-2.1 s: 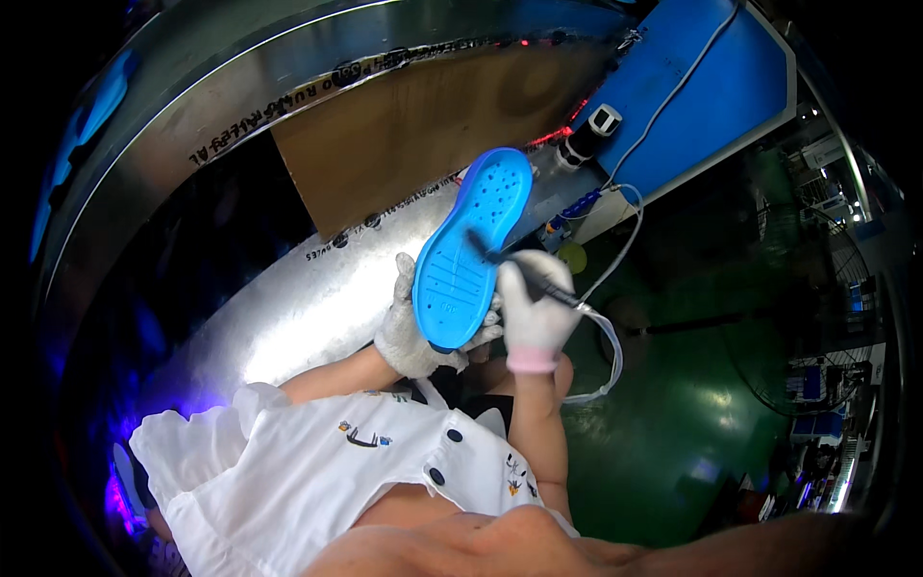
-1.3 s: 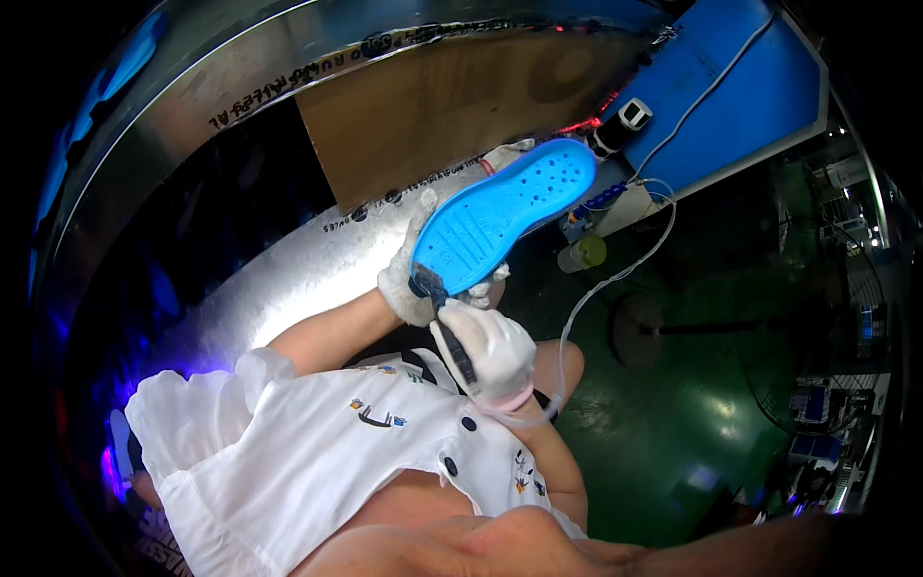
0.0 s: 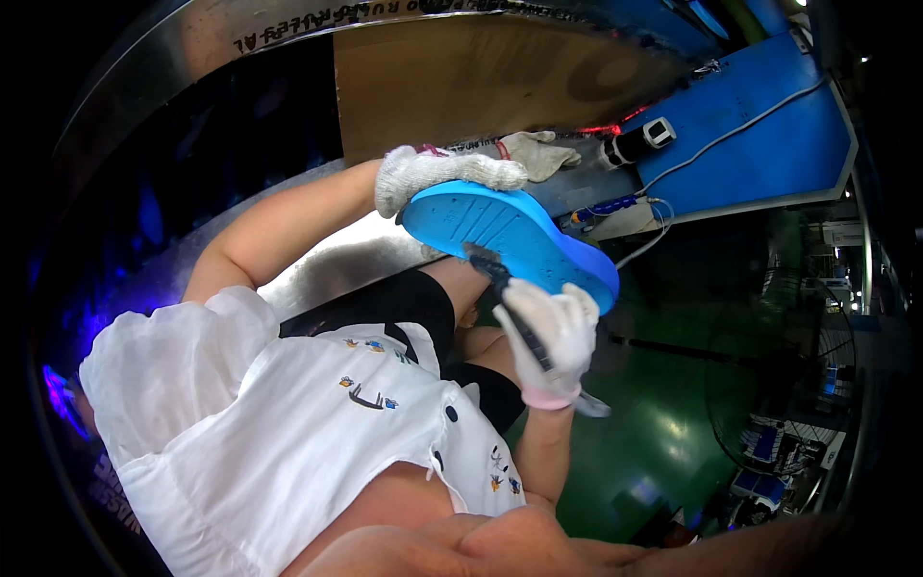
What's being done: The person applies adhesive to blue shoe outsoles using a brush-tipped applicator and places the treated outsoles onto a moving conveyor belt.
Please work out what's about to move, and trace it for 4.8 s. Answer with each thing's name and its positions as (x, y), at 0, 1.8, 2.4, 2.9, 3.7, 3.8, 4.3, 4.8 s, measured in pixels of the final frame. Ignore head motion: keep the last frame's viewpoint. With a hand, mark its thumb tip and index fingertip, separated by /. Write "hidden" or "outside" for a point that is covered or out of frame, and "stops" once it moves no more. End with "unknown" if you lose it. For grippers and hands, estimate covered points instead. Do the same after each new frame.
black brush applicator with tube: (513, 310) (537, 302) (542, 289) (579, 291) (474, 274) (523, 263) (444, 311) (479, 294)
blue shoe outsole: (511, 242) outside stops
blue shoe outsole: hidden hidden outside (436, 219) (461, 192) (470, 204) (487, 195) (504, 202)
right hand: (494, 320)/(500, 304) (515, 299)/(532, 287) (529, 287)/(541, 271) (565, 278)/(576, 271) (469, 262)/(482, 252) (498, 249)/(512, 241) (452, 294)/(461, 280) (470, 299)/(480, 283)

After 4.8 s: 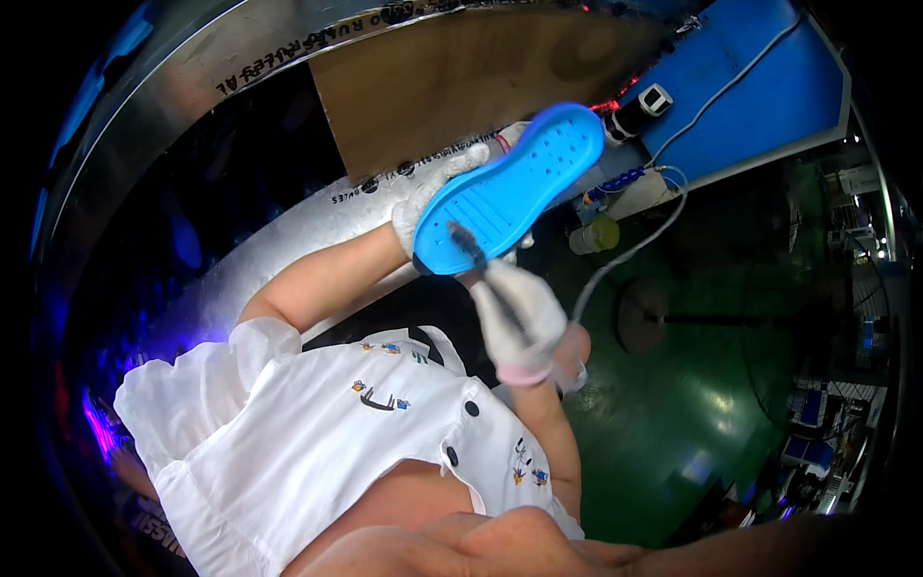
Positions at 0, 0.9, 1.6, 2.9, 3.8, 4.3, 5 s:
black brush applicator with tube: (490, 281) (472, 312) (538, 298) (531, 279) (570, 269) (558, 242) (552, 258)
blue shoe outsole: (508, 190) (512, 239) (507, 214) outside stops
blue shoe outsole: hidden hidden hidden hidden (432, 210) (467, 199) (518, 207)
left hand: (477, 149)/(532, 189) (510, 190)/(535, 196) (494, 165)/(521, 165) (146, 37)/(138, 35) (394, 215)/(414, 219) (426, 198)/(482, 214) (433, 211)/(521, 241)
right hand: (483, 287)/(489, 270) (480, 312)/(477, 292) (519, 302)/(517, 280) (518, 290)/(531, 271) (573, 272)/(576, 264) (554, 236)/(558, 231) (534, 245)/(547, 235)

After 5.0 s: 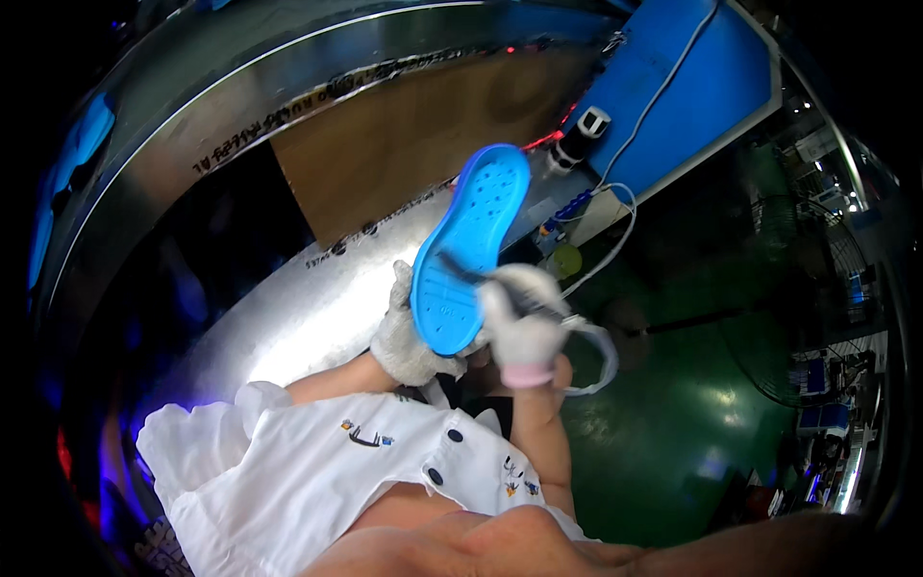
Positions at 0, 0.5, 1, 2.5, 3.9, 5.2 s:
black brush applicator with tube: (505, 290) (437, 344) (471, 312) (465, 350) (478, 324) (537, 306)
blue shoe outsole: (467, 250) (459, 242) (482, 241) (467, 265) (277, 7) (277, 7)
left hand: (393, 265)/(477, 280) (385, 254)/(466, 273) (391, 216)/(460, 234) (416, 226)/(447, 214) (280, 69)/(338, 79) (377, 307)/(388, 294)
right hand: (486, 281)/(496, 269) (438, 325)/(442, 311) (459, 321)/(460, 307) (465, 353)/(460, 334) (465, 329)/(470, 311) (530, 306)/(538, 295)

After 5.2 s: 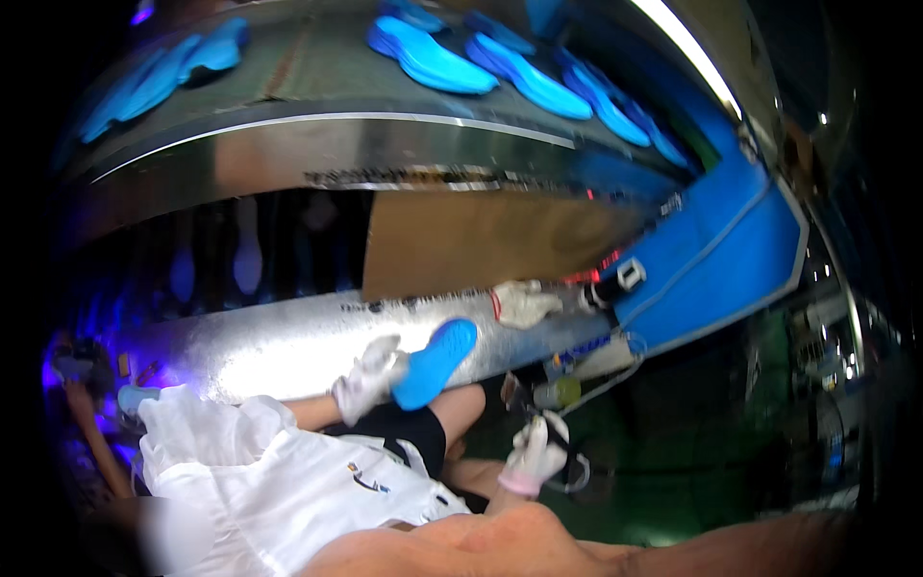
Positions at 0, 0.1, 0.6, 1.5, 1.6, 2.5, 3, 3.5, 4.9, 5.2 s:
black brush applicator with tube: (541, 421) (531, 412) (487, 391) (470, 418) (458, 429) (498, 427) (479, 443) (445, 448) (529, 418) (551, 388)
blue shoe outsole: (434, 365) (438, 348) (473, 350) (495, 342) (495, 338) (503, 394) (495, 384) (490, 391) (510, 371) (500, 378)
left hand: (399, 372)/(409, 364) (392, 318)/(424, 350) (431, 332)/(472, 352) (444, 317)/(503, 350) (448, 308)/(507, 340) (500, 342)/(503, 375) (498, 336)/(507, 371) (487, 338)/(499, 348) (464, 322)/(505, 359) (460, 336)/(505, 376)
right hand: (536, 420)/(544, 413) (524, 413)/(535, 404) (471, 381)/(483, 375) (461, 413)/(474, 403) (458, 417)/(470, 405) (468, 431)/(476, 415) (471, 440)/(479, 423) (453, 439)/(458, 425) (507, 418)/(519, 409) (541, 379)/(551, 369)

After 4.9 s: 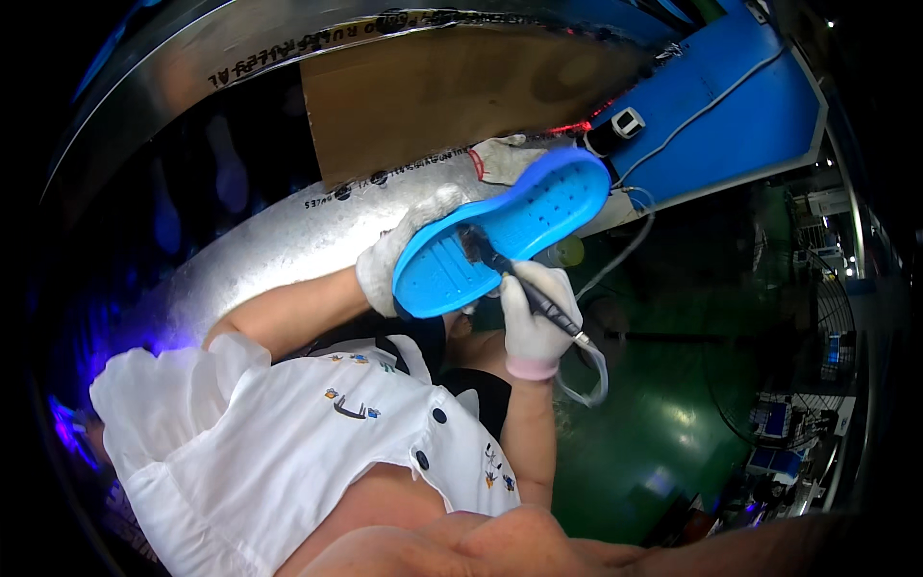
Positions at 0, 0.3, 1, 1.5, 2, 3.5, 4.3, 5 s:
black brush applicator with tube: (525, 288) (548, 249) (497, 277) (533, 274) (556, 260) (495, 280) (466, 304) (448, 320)
blue shoe outsole: (499, 234) (488, 242) outside stops
blue shoe outsole: hidden hidden hidden outside (405, 232) (474, 213) (486, 241) (468, 255)
left hand: (434, 185)/(492, 221) (432, 201)/(494, 240) unknown
right hand: (499, 290)/(511, 278) (535, 239)/(545, 226) (492, 285)/(501, 266) (535, 273)/(546, 265) (563, 266)/(566, 258) (480, 272)/(491, 264) (443, 309)/(451, 286) (444, 324)/(445, 308)

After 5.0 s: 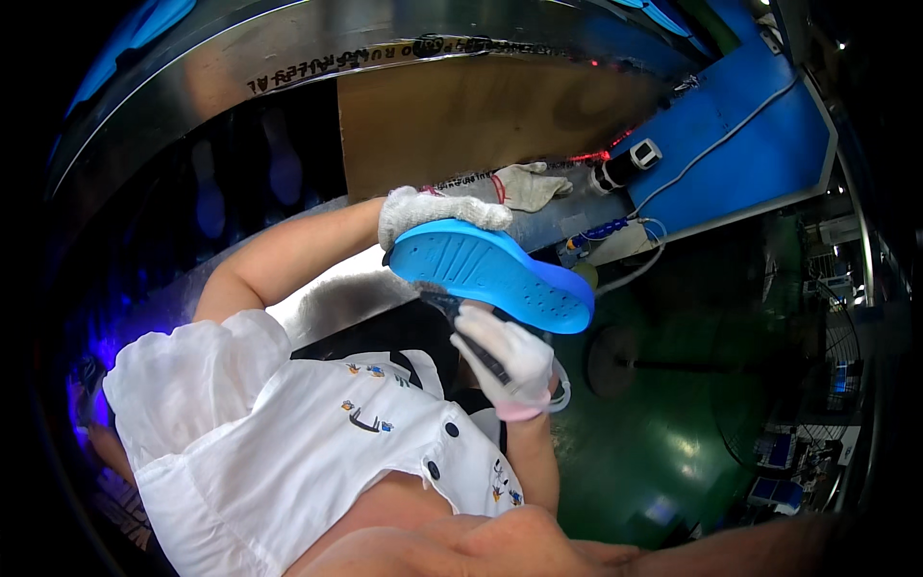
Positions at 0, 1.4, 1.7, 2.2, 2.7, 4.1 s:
black brush applicator with tube: (469, 336) (542, 320) (528, 312) (553, 310) (545, 302) (532, 298)
blue shoe outsole: (490, 274) outside outside outside outside hidden
blue shoe outsole: hidden hidden outside (297, 53) (437, 245) (484, 244)
left hand: (497, 215)/(501, 249) outside/(427, 28) unknown
right hand: (464, 340)/(467, 324) (519, 322)/(537, 303) (508, 321)/(522, 299) (539, 305)/(549, 293) (553, 307)/(558, 300) (499, 293)/(513, 285)

